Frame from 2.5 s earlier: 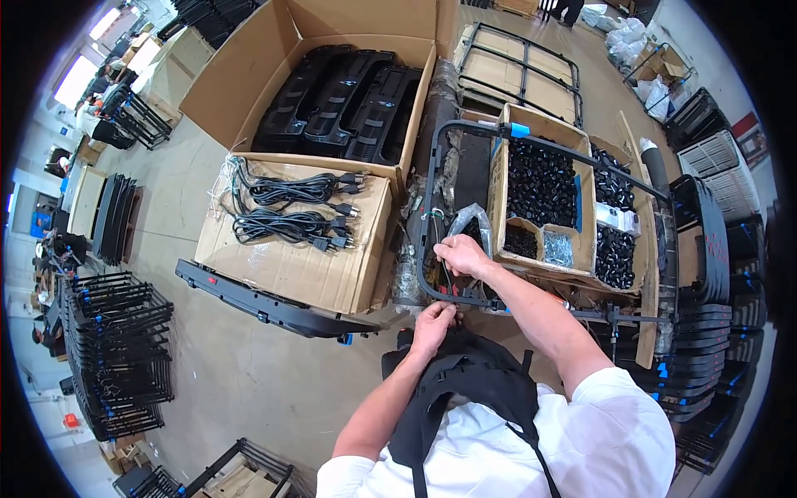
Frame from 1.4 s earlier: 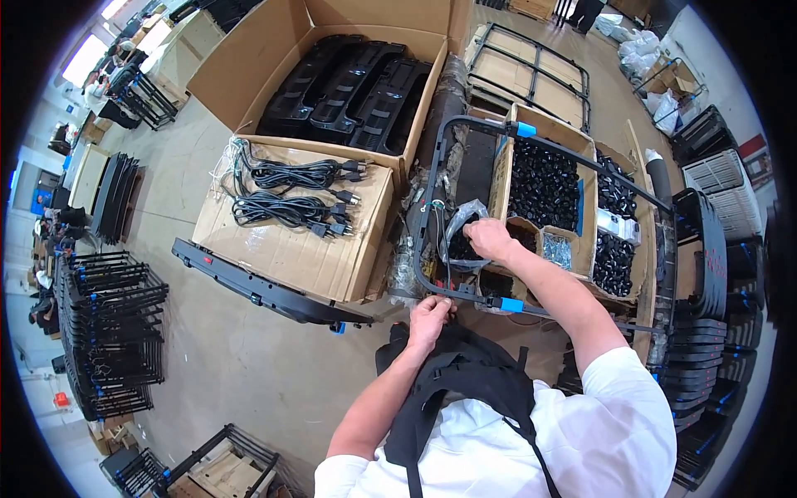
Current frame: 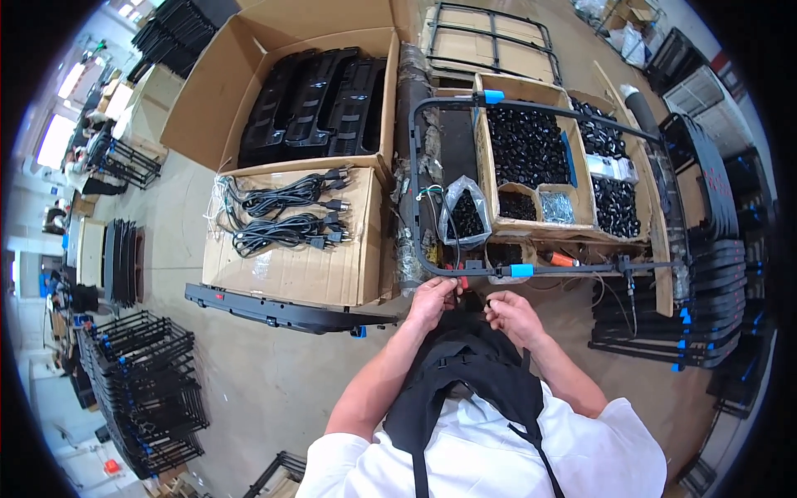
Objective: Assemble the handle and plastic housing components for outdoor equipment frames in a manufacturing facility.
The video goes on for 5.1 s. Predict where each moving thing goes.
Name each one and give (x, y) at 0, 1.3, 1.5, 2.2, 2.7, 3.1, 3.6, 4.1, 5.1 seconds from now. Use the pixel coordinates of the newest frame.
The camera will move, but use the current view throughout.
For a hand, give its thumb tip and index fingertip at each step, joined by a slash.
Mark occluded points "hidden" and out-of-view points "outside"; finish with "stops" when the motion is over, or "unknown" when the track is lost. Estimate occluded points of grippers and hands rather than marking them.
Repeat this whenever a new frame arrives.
red-handled pliers: (457, 273) (457, 273) (457, 273) (457, 273) (457, 273) (457, 273) (460, 274) (465, 325) (469, 322)
black power cord: (457, 271) (459, 256) (459, 248) (442, 293) (447, 291) (450, 290) (443, 291) (449, 284) (438, 279)
small black cord clip: (487, 303) (446, 298) (440, 297) (443, 294) hidden hidden hidden hidden hidden
left hand: (453, 280)/(457, 285) (450, 295)/(449, 298) (443, 300)/(444, 294) (444, 297)/(450, 297) (442, 298)/(449, 298) (438, 308)/(443, 310) (437, 306)/(444, 310) (446, 300)/(453, 304) (443, 298)/(450, 296)
right hand: (493, 300)/(487, 296) (452, 293)/(444, 284) (449, 292)/(445, 285) (453, 294)/(445, 290) (449, 295)/(447, 291) (461, 314)/(468, 297) (454, 292)/(458, 293) (466, 346)/(474, 317) (472, 345)/(475, 301)

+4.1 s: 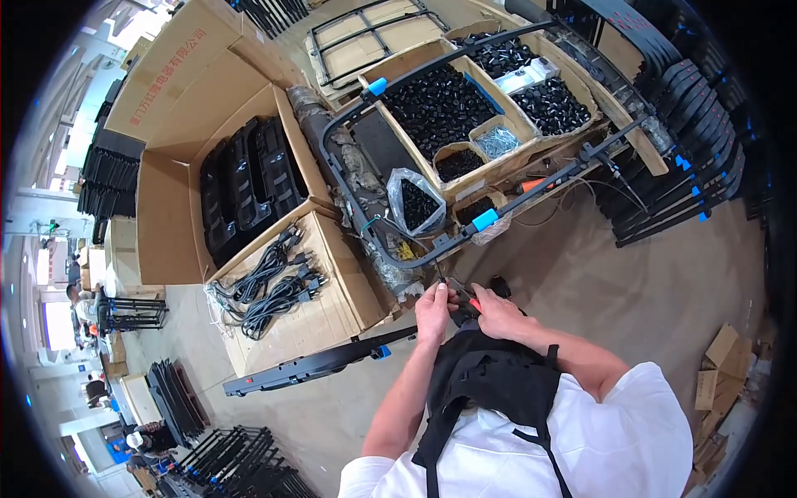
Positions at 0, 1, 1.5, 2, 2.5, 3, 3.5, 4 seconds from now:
red-handled pliers: (468, 298) (470, 293) (460, 290) (450, 289) (456, 285) (458, 283) (488, 268) (439, 249)
black power cord: (438, 269) (426, 270) (427, 259) (430, 252) (434, 257) (432, 260) (437, 273) hidden
left hand: (443, 285)/(452, 284) (439, 284)/(445, 279) (416, 236)/(405, 244) (427, 226)/(418, 235) (425, 224)/(418, 234) (421, 226)/(414, 238) (419, 232)/(413, 245) (419, 243)/(411, 238)
right hand: (484, 316)/(478, 285) (486, 313)/(466, 271) (469, 309)/(454, 274) (457, 306)/(446, 270) (462, 310)/(449, 267) (471, 305)/(459, 278) (494, 303)/(492, 299) (439, 283)/(437, 286)

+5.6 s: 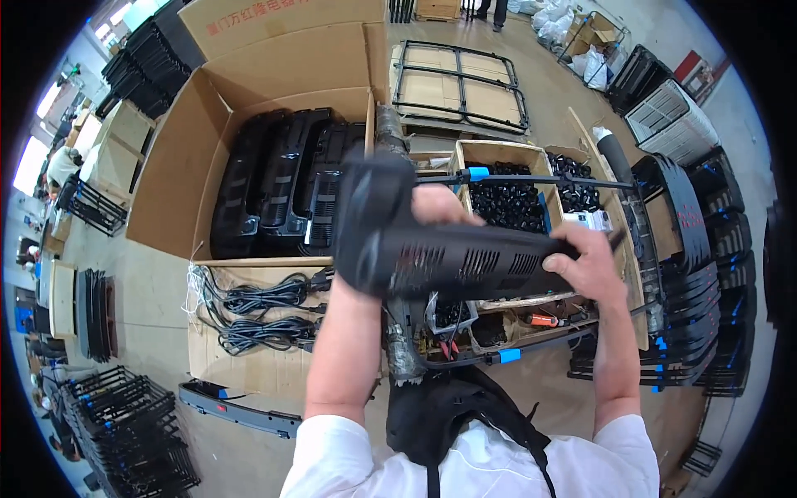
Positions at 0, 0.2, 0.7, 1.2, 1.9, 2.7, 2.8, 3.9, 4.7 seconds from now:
black vented plastic housing cover: (455, 255) (479, 250) (428, 278) (429, 277) (425, 269) stops
orange pneumatic screwdriver: (544, 320) (544, 320) (544, 320) (544, 320) (544, 320) (544, 320) (547, 319) (615, 362) (596, 350)
handful of small black screws: hidden hidden hidden hidden hidden hidden hidden (504, 316) (483, 328)
left hand: (421, 208)/(433, 219) (342, 225)/(362, 209) (410, 323)/(393, 306) (407, 321)/(392, 303) (476, 337)/(487, 333) (485, 338)/(476, 336) (486, 337)/(480, 341) (516, 305)/(521, 311) (485, 309)/(492, 308)
right hand: (541, 262)/(546, 237) (506, 262)/(498, 267) (442, 283)/(438, 289) (441, 286)/(439, 283) (545, 380)/(537, 382) (513, 318)/(509, 322) (516, 314)/(511, 320) (594, 356)/(599, 340) (553, 336)/(567, 300)

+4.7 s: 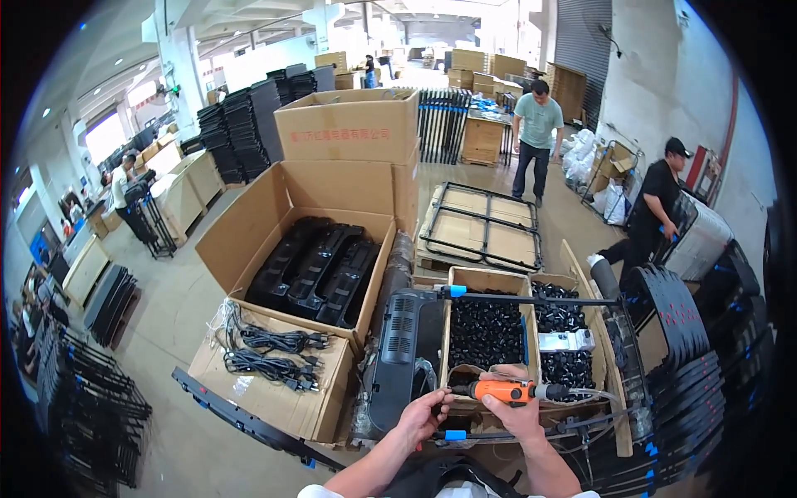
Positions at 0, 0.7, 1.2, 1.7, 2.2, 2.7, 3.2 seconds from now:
orange pneumatic screwdriver: (503, 392) (431, 370) (402, 336) (379, 327) (372, 329) (383, 330) (471, 384)
handful of small black screws: (438, 408) (414, 393) (406, 380) (412, 389) (415, 394) hidden hidden
left hand: (442, 392)/(450, 393) (403, 372)/(414, 374) (393, 366)/(407, 363) (403, 375)/(415, 373) (408, 377)/(420, 375) (409, 372)/(422, 376) (428, 400)/(440, 406)
right hand: (484, 401)/(498, 370) (434, 384)/(443, 357) (407, 351)/(416, 327) (389, 345)/(393, 324) (385, 346)/(386, 331) (392, 344)/(395, 322) (468, 393)/(479, 368)

